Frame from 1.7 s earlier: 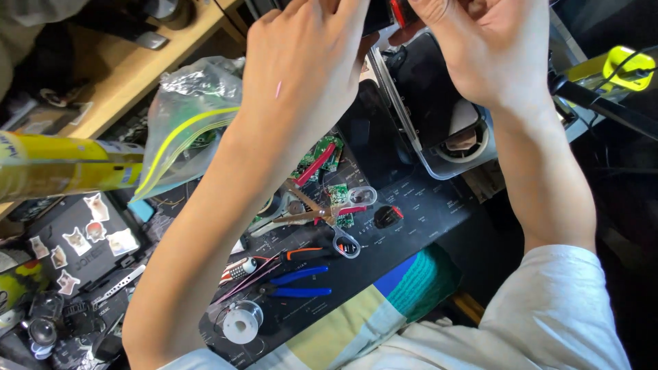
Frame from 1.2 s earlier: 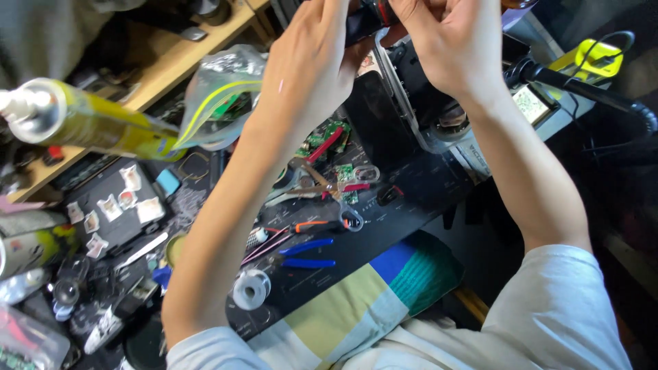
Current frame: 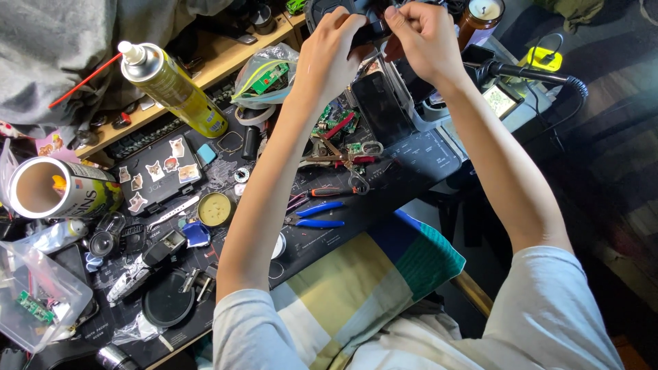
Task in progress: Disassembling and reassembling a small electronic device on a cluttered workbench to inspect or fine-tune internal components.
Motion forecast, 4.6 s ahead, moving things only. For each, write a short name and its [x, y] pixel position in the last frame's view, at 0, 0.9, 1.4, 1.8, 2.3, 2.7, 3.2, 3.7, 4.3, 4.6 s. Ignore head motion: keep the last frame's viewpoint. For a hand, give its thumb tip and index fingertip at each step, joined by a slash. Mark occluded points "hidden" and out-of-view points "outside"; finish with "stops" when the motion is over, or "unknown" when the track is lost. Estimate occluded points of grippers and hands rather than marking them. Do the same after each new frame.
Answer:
black vape device body: [365, 31] [359, 32] [362, 35] [331, 31] [287, 11] [244, 101] [82, 146] [124, 131] [106, 135] [128, 172]
black and red vape pod: [390, 17] [390, 23] [386, 26] [400, 23] [337, 68] [282, 100] [230, 167] hidden hidden hidden
left hand: [346, 51]/[361, 23] [351, 46]/[357, 21] [344, 52]/[360, 26] [333, 46]/[327, 25] [308, 16]/[307, 15] [280, 105]/[268, 97] [108, 130]/[110, 134] [126, 135]/[121, 120] [123, 124]/[116, 118] [154, 154]/[152, 150]
right hand: [387, 11]/[395, 37] [398, 13]/[398, 36] [384, 17]/[402, 49] [406, 12]/[409, 42] [342, 56]/[338, 82] [289, 91]/[280, 105] [236, 157]/[231, 160] [246, 161]/[241, 170] outside/[289, 357] [215, 318]/[216, 322]

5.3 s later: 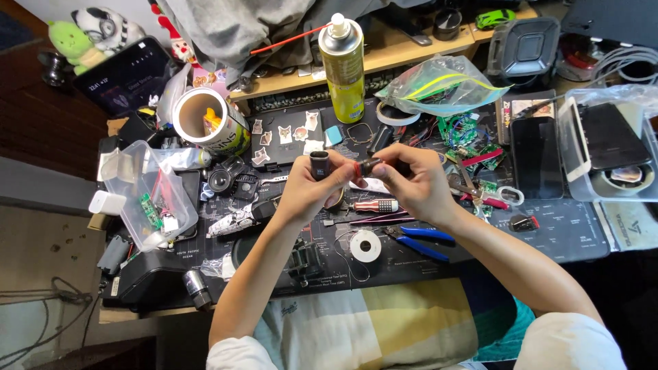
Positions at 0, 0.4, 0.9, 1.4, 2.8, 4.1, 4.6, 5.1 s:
black vape device body: [320, 164] [323, 177] [340, 178] [344, 175] [349, 174] [351, 178] [537, 94] [490, 105]
black and red vape pod: [367, 166] [368, 177] [371, 167] [373, 160] [374, 166] [423, 131] outside outside
left hand: [356, 166]/[361, 168] [358, 183]/[360, 174] [353, 191]/[345, 172] [358, 180]/[358, 158] [352, 181]/[360, 155] [369, 189]/[372, 170] [523, 99]/[532, 103] [518, 102]/[537, 93]
right hand: [371, 163]/[367, 164] [373, 175]/[370, 179] [378, 169]/[373, 168] [379, 160]/[379, 159] [373, 162]/[372, 164] [435, 134]/[421, 128] outside outside

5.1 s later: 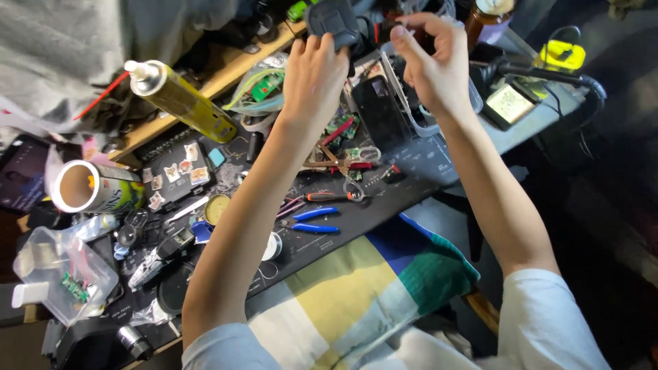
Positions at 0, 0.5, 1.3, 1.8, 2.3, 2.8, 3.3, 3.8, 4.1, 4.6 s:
black vape device body: [276, 90] [225, 118] [161, 218] [162, 218] [147, 221] [136, 225] [138, 222] [139, 220] [139, 220] [169, 194]
black and red vape pod: [401, 30] [348, 44] [194, 193] [304, 63] [355, 66] [356, 75] stops
left hand: [328, 74]/[337, 62] [239, 132]/[215, 117] [201, 197]/[177, 181] [204, 187]/[192, 169] [175, 201]/[165, 188] [163, 200]/[153, 190] [160, 201]/[155, 190] [160, 201]/[153, 189] [161, 201]/[152, 189] [184, 201]/[171, 190]
right hand: [394, 28]/[393, 26] [358, 29]/[367, 42] [206, 180]/[206, 191] [310, 63]/[320, 65] [358, 64]/[357, 55] [362, 74]/[361, 65] [366, 79]/[366, 72] [367, 81]/[366, 71] [367, 81]/[364, 70] [370, 72]/[365, 63]

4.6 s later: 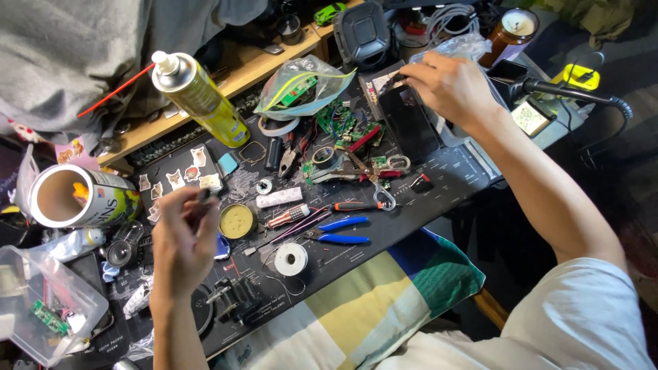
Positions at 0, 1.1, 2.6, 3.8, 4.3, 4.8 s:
black vape device body: [199, 203] hidden [409, 70] [409, 70] [409, 69] [392, 92]
black and red vape pod: [397, 79] [481, 159] [478, 160] [477, 160] stops
left hand: [216, 211]/[201, 199] [391, 71]/[409, 60] [399, 87]/[406, 85] [397, 88]/[405, 88] [400, 85]/[407, 84] [399, 92]/[392, 91]
right hand: [407, 79]/[403, 70] [486, 162]/[484, 155] [482, 163]/[480, 157] stops

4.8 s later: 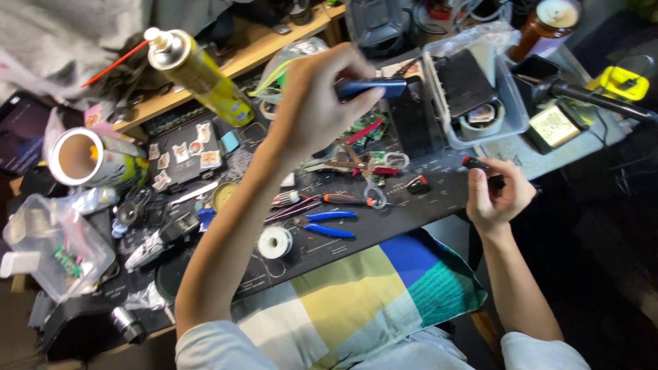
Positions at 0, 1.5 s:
black vape device body: [370, 88] [168, 222]
black and red vape pod: [474, 164] [310, 195]
left hand: [379, 89]/[370, 88] [174, 224]/[179, 208]
right hand: [477, 169]/[483, 160] [314, 196]/[307, 183]

